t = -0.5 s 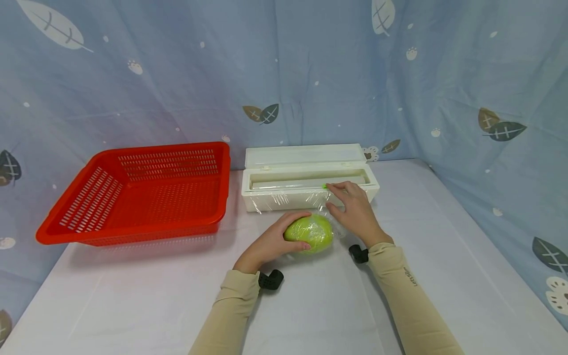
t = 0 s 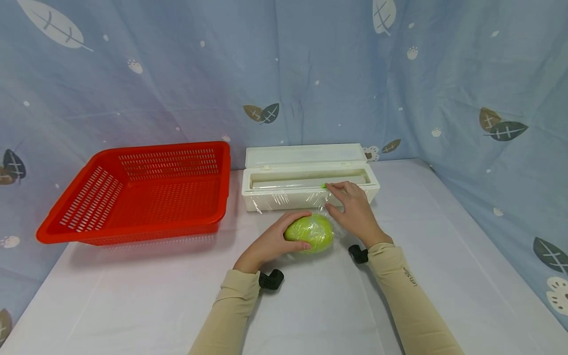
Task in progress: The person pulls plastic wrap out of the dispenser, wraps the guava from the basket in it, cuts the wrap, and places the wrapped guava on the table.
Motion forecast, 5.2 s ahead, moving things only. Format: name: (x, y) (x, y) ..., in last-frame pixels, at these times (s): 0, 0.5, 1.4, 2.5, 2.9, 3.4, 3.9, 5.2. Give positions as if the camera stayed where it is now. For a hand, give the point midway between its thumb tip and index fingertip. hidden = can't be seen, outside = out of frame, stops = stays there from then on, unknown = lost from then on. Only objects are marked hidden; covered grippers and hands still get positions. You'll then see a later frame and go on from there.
small green slide cutter: (325, 185) (322, 186) (320, 187) (318, 185) (317, 186) (315, 186) (314, 186) (306, 187)
right hand: (324, 195) (322, 196) (319, 198) (317, 205) stops

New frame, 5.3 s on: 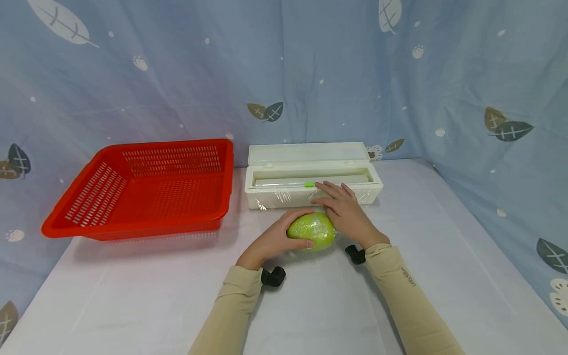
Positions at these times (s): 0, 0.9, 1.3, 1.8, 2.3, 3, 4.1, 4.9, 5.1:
sheet of clear plastic wrap: (306, 204) (313, 199) (313, 202) (313, 201) (317, 201) (322, 200) stops
left hand: (312, 229) (308, 229) (304, 232) (289, 206) (297, 197) (312, 193) stops
right hand: (317, 204) (293, 224) (296, 228) (296, 229) (298, 232) (298, 227) stops

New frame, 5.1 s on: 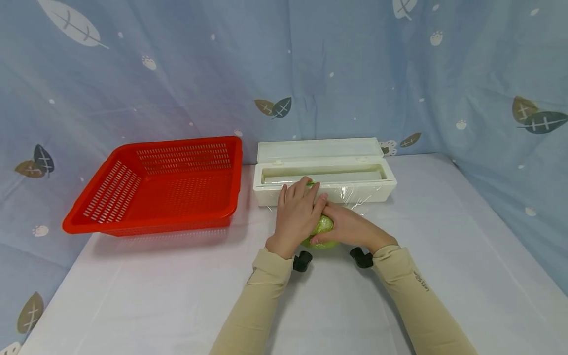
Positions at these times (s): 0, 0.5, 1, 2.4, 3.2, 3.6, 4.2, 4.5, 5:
small green slide cutter: (311, 183) (310, 183) (308, 183) (303, 183) (298, 183) (297, 183) (290, 184) (285, 184) (279, 184)
sheet of clear plastic wrap: (334, 197) (334, 198) (334, 198) (324, 198) stops
left hand: (321, 191) (321, 191) (318, 191) (311, 190) (305, 191) (305, 191) (300, 192) (299, 192) (295, 189)

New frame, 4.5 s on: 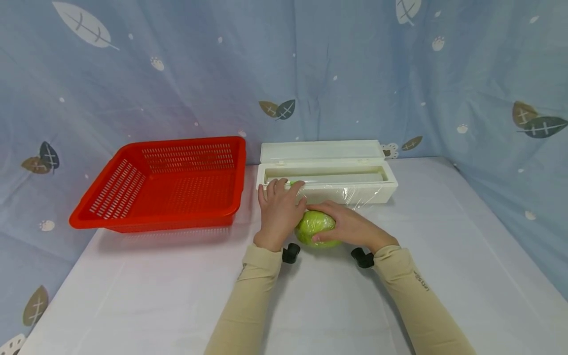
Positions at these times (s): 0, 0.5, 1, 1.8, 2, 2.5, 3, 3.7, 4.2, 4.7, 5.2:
small green slide cutter: (288, 183) (283, 184) hidden hidden hidden (276, 184) (274, 183) (270, 183) (263, 183) stops
left hand: (301, 192) (297, 189) (292, 187) (283, 185) (282, 184) (280, 183) (276, 184) (270, 181) (263, 180) (287, 178) (319, 214)

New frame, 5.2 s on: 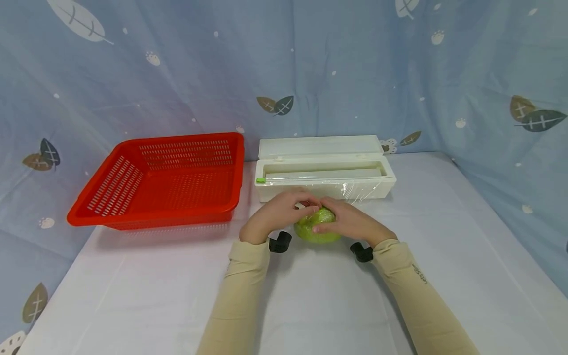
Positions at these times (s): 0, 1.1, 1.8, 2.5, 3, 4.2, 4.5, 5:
sheet of clear plastic wrap: (326, 194) (331, 197) (340, 201) (338, 200) (327, 204) (318, 207) (322, 207) (324, 208)
left hand: (318, 210) (322, 214) (325, 221) (325, 217) (326, 213) (319, 217) (318, 215) (323, 211)
right hand: (309, 217) (344, 190) (377, 199) (355, 198) (332, 208) (320, 240) stops

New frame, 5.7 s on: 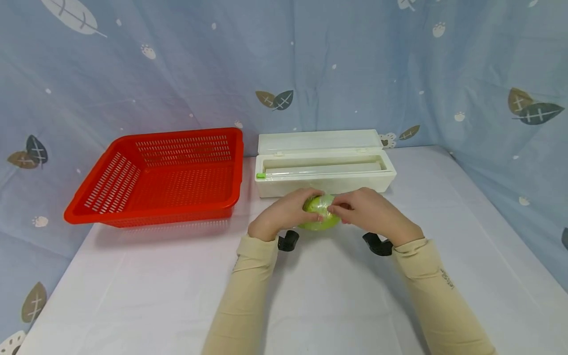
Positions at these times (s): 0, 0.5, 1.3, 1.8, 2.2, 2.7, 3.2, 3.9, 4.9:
sheet of clear plastic wrap: (326, 202) (327, 203) (328, 203) (326, 204) (327, 204) (321, 203) (322, 203) (298, 198) (294, 205)
left hand: (322, 207) (322, 207) (321, 207) (319, 208) (319, 208) (320, 208) (320, 209) (278, 202) (272, 216)
right hand: (331, 215) (341, 220) (339, 207) (336, 205) (337, 208) (324, 196) (314, 201) (315, 201) (319, 198)

